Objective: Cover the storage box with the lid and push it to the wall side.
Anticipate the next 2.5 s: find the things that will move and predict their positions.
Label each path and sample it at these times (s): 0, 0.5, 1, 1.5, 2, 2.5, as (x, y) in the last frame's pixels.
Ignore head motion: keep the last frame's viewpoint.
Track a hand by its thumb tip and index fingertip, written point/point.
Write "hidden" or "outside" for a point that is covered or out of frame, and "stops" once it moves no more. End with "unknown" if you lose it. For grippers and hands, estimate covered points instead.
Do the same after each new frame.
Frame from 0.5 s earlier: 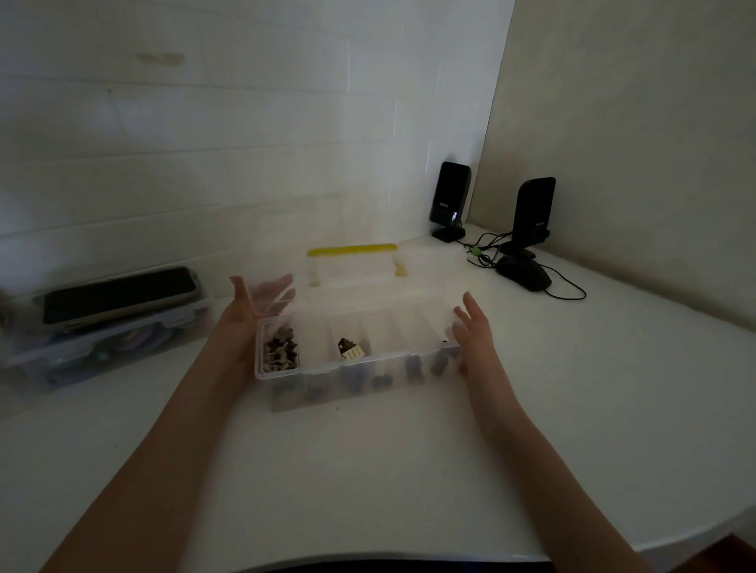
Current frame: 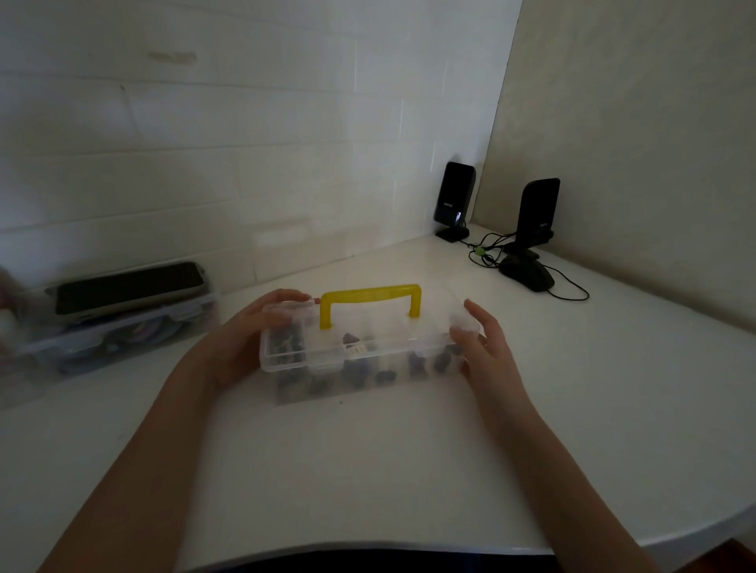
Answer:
clear plastic storage box with yellow handle: (367, 346) (369, 340) (370, 338) (357, 308) (313, 272) (293, 268)
left hand: (299, 335)/(309, 306) (305, 306)/(314, 302) (331, 372)/(330, 307) (325, 324)/(299, 278) (285, 288)/(247, 266) (264, 298)/(230, 269)
right hand: (452, 326)/(461, 300) (417, 345)/(438, 316) (416, 343)/(440, 318) (402, 308)/(413, 280) (354, 270)/(362, 246) (332, 263)/(343, 234)

